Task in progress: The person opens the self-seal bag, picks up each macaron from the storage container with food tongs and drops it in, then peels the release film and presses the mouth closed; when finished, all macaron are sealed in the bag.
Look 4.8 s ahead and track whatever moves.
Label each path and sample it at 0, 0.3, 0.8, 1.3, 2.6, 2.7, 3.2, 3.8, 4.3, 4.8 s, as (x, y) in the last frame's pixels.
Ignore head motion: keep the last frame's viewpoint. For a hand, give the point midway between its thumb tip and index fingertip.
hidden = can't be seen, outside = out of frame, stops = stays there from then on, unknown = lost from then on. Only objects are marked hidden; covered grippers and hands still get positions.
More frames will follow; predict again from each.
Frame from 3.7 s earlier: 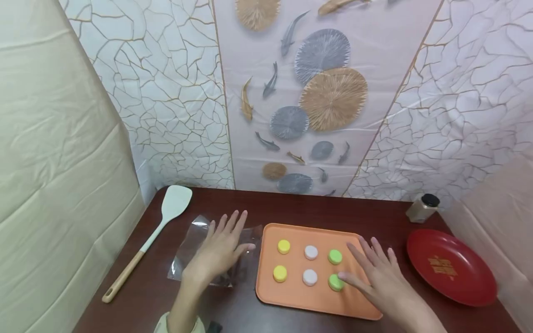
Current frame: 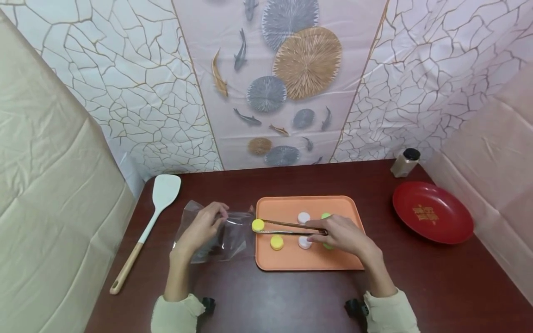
metal food tongs: (293, 228) (284, 231) (283, 229) (272, 235) (236, 234) (237, 235) (270, 229) (313, 233) stops
yellow macaron: (258, 225) (248, 227) (249, 226) (238, 234) hidden hidden hidden hidden hidden hidden
right hand: (311, 233) (302, 235) (302, 234) (291, 241) (252, 238) (253, 236) (289, 234) (330, 237) stops

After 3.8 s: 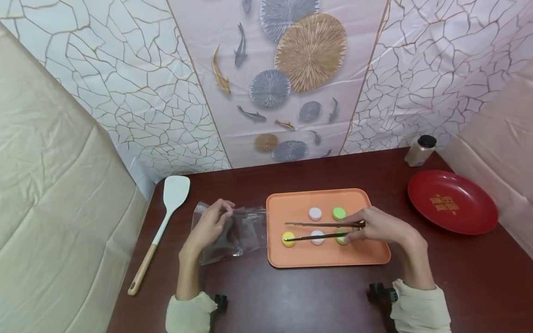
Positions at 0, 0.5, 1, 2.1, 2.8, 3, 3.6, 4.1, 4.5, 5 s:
metal food tongs: (324, 229) (324, 234) (321, 232) (290, 224) (295, 228) (302, 226) (279, 234) (257, 238) (260, 236) (313, 221)
yellow macaron: (288, 239) (288, 239) (287, 235) (257, 222) (259, 228) (266, 226) (246, 233) (231, 241) stops
right hand: (342, 233) (343, 237) (340, 237) (310, 227) (314, 229) (319, 230) (298, 236) (277, 240) (282, 239) (330, 227)

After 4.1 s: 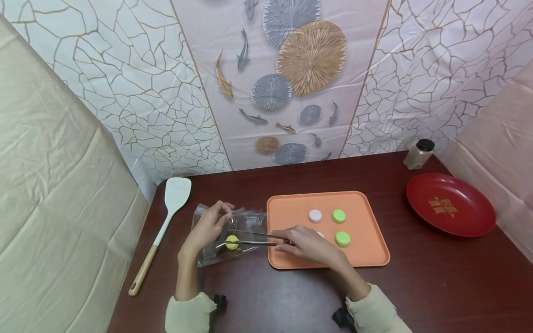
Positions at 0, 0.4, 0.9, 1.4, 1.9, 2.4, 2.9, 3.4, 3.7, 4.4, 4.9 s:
metal food tongs: (257, 239) (261, 237) (313, 222) (344, 218) (344, 219) (308, 223) (276, 228) (259, 229) (257, 230) (253, 233) (258, 230)
pale lilac macaron: (315, 216) (315, 216) (315, 216) (315, 216) (313, 217) (273, 222) (244, 226) (229, 222) (229, 222) (226, 228) (226, 228)
right hand: (278, 241) (282, 239) (330, 228) (363, 226) (364, 226) (327, 227) (294, 228) (275, 232) (271, 234) (269, 239) (274, 234)

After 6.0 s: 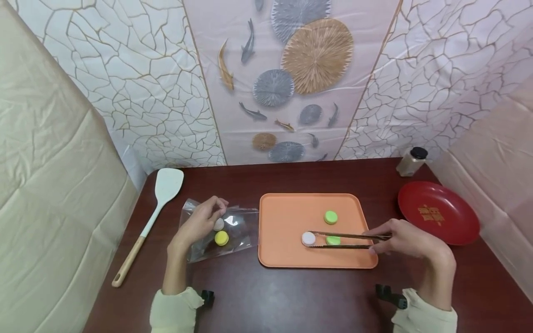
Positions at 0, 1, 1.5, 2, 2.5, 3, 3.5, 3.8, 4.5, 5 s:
metal food tongs: (347, 240) (298, 227) (287, 226) (276, 235) (263, 238) (256, 242) (262, 237) (300, 225) (367, 226) (370, 226)
pale lilac macaron: (309, 239) (260, 226) (250, 224) (241, 236) (227, 239) (220, 243) (215, 238) stops
right hand: (369, 243) (318, 230) (306, 227) (295, 234) (282, 240) (275, 243) (282, 238) (316, 229) (382, 233) (387, 235)

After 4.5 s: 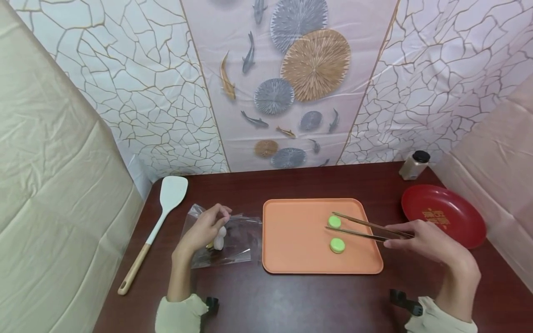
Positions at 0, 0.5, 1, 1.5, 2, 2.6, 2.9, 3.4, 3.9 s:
metal food tongs: (370, 229) (373, 230) (372, 228) (353, 226) (304, 228) (279, 235) (265, 233) (275, 233) (368, 242)
green macaron: (335, 222) (334, 223) (331, 218) (311, 218) (266, 225) (245, 232) (234, 226) stops
right hand: (385, 237) (391, 238) (388, 236) (368, 233) (322, 232) (295, 236) (282, 237) (296, 234) (387, 246)

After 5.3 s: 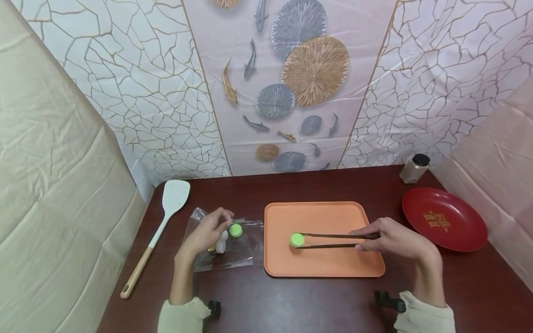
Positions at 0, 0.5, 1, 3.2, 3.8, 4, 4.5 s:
metal food tongs: (337, 240) (297, 239) (271, 245) (388, 241) stops
green macaron: (297, 240) (261, 239) (237, 247) stops
left hand: (236, 222) (236, 222) (235, 222) (239, 217) (253, 216) (253, 217) (252, 224)
right hand: (355, 242) (315, 238) (287, 244) (342, 232) (251, 273) stops

